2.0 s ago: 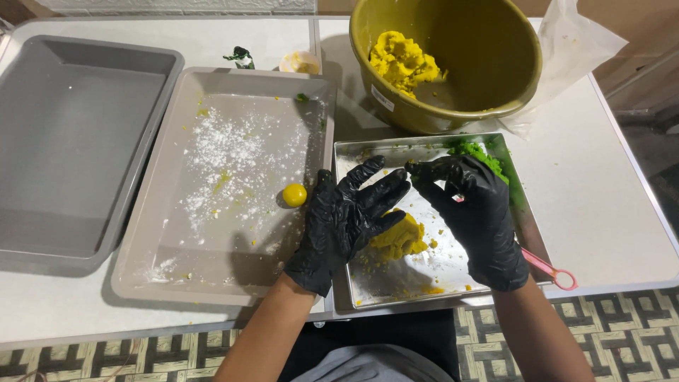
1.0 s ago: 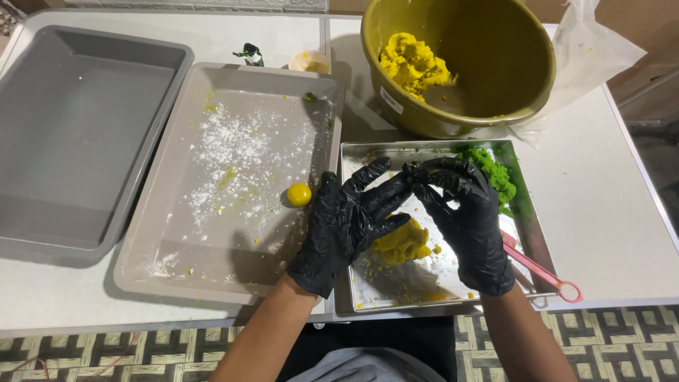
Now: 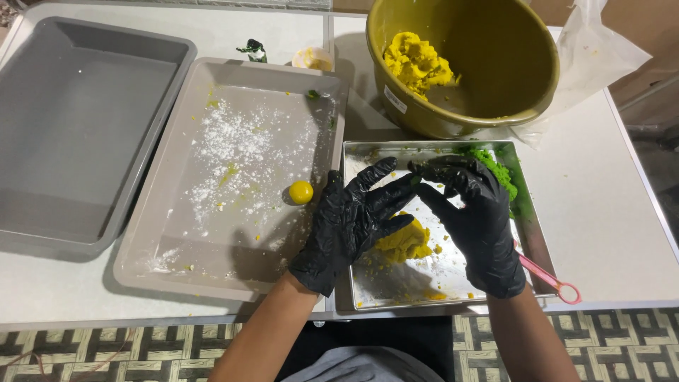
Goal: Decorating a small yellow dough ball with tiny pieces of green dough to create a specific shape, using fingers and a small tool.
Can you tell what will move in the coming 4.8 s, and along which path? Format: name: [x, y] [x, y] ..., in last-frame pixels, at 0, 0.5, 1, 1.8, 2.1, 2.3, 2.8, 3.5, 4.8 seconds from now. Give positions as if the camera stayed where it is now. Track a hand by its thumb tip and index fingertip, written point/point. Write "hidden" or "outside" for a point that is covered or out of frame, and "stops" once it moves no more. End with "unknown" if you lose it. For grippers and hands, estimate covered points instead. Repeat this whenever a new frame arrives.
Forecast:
left hand: [333, 165]/[391, 161] [331, 164]/[389, 158] [330, 164]/[390, 158] [329, 164]/[387, 158] [331, 166]/[389, 159] [330, 166]/[389, 158] [333, 166]/[388, 157] [327, 166]/[387, 156] [316, 164]/[385, 152]
right hand: [410, 184]/[426, 174] [407, 180]/[422, 177] [418, 177]/[427, 174] [408, 180]/[421, 177] [398, 181]/[416, 173] [396, 176]/[416, 170] [406, 179]/[419, 169] [406, 178]/[422, 168] [404, 180]/[423, 154]

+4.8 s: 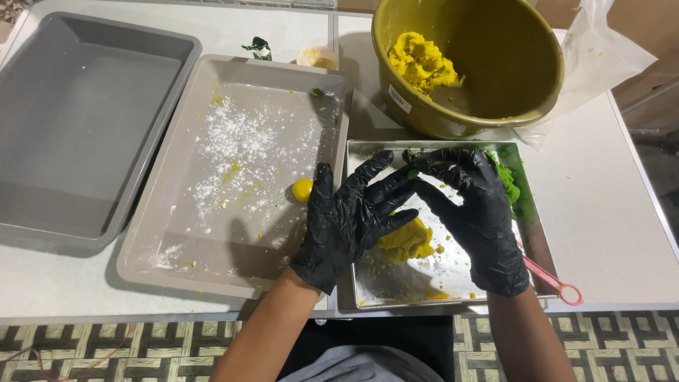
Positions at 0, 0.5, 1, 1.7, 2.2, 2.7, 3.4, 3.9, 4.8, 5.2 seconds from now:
pink spatula: [530, 264] [530, 264] [503, 242] [518, 178] [462, 144] [437, 153] [444, 152] [433, 158] [437, 153] [475, 142]
tiny green dough piece: [412, 174] [400, 168] [399, 169] [400, 171] [393, 163] [397, 166] [399, 167] [397, 169] [398, 164] [399, 162]
left hand: [322, 164]/[389, 152] [314, 166]/[374, 152] [316, 168]/[374, 155] [317, 166]/[375, 155] [310, 163]/[368, 149] [316, 161]/[374, 149] stops
right hand: [409, 180]/[428, 155] [523, 257]/[531, 241] [506, 278]/[515, 251] [543, 205]/[538, 191] [475, 166]/[474, 153] [443, 169]/[452, 164] [450, 164]/[448, 155] [439, 174]/[455, 178] [444, 169]/[454, 166] [465, 160]/[465, 162]

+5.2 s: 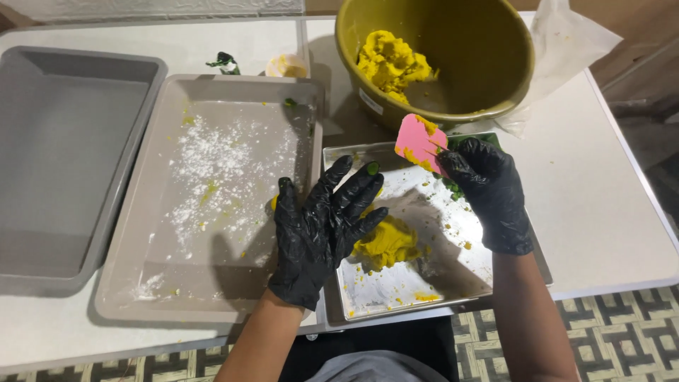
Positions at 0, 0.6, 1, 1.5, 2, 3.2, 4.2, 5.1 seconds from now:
pink spatula: [430, 149] [433, 152] [417, 163] [408, 168] stops
right hand: [440, 158]/[440, 160] [442, 159]/[455, 178] [421, 172]/[456, 185] [415, 176]/[443, 187] [418, 175]/[440, 183] [408, 180]/[434, 180] [417, 173]/[436, 177] [412, 178]/[444, 187]

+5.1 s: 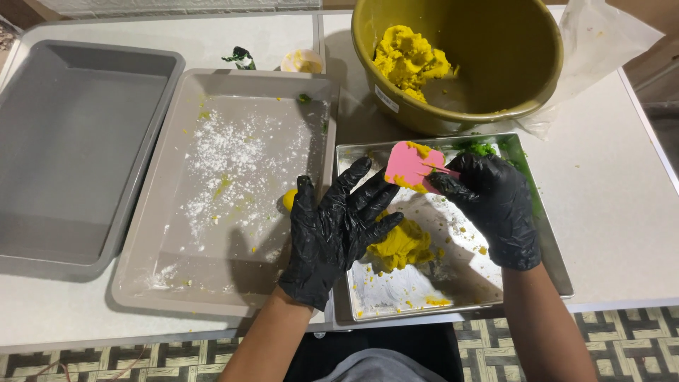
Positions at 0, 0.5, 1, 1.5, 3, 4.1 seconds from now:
pink spatula: [423, 169] [424, 173] [424, 174] [424, 175] [437, 173] [406, 196]
left hand: [306, 177]/[367, 162] [305, 179]/[366, 164] [306, 178]/[364, 162] [306, 177]/[368, 164] [288, 183]/[356, 157] [290, 184]/[354, 155]
right hand: [428, 179]/[461, 191] [428, 182]/[462, 193] [427, 183]/[463, 196] [429, 181]/[465, 196] [445, 208]/[456, 198] [420, 224]/[425, 221]

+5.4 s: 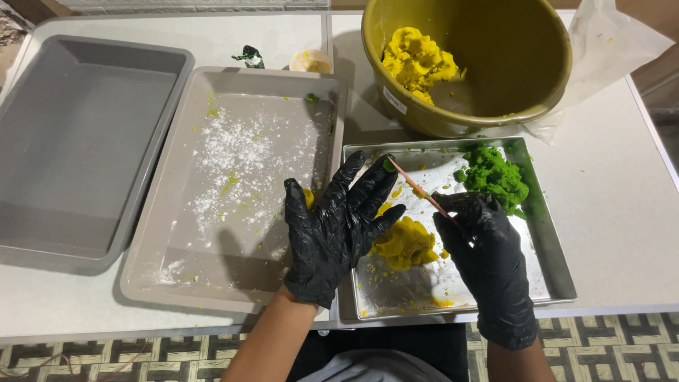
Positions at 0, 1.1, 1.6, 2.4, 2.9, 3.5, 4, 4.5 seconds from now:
pink spatula: [422, 192] [436, 198] [434, 198] [432, 192] [434, 191] [445, 190] stops
right hand: [443, 215]/[440, 202] [455, 216]/[454, 208] [453, 216]/[453, 207] [452, 214]/[457, 207] [455, 213]/[462, 201] [465, 214]/[474, 201] [468, 212]/[475, 203] [465, 212]/[470, 193]

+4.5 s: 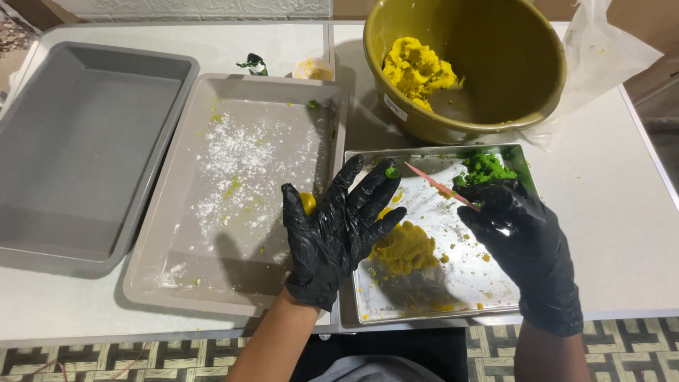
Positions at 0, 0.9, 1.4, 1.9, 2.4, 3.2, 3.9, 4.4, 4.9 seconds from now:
pink spatula: [446, 191] [429, 198] [440, 195] [455, 200] [450, 191] [453, 190] [459, 180] [448, 188] [448, 188]
tiny green dough piece: [392, 172] [390, 171] [392, 171] [394, 175] [398, 179] [398, 178] [403, 182] stops
right hand: [465, 215]/[469, 196] [449, 225]/[449, 204] [456, 221]/[454, 202] [473, 218]/[476, 207] [472, 202]/[478, 199] [472, 204]/[479, 195] [480, 195]/[481, 187] stops

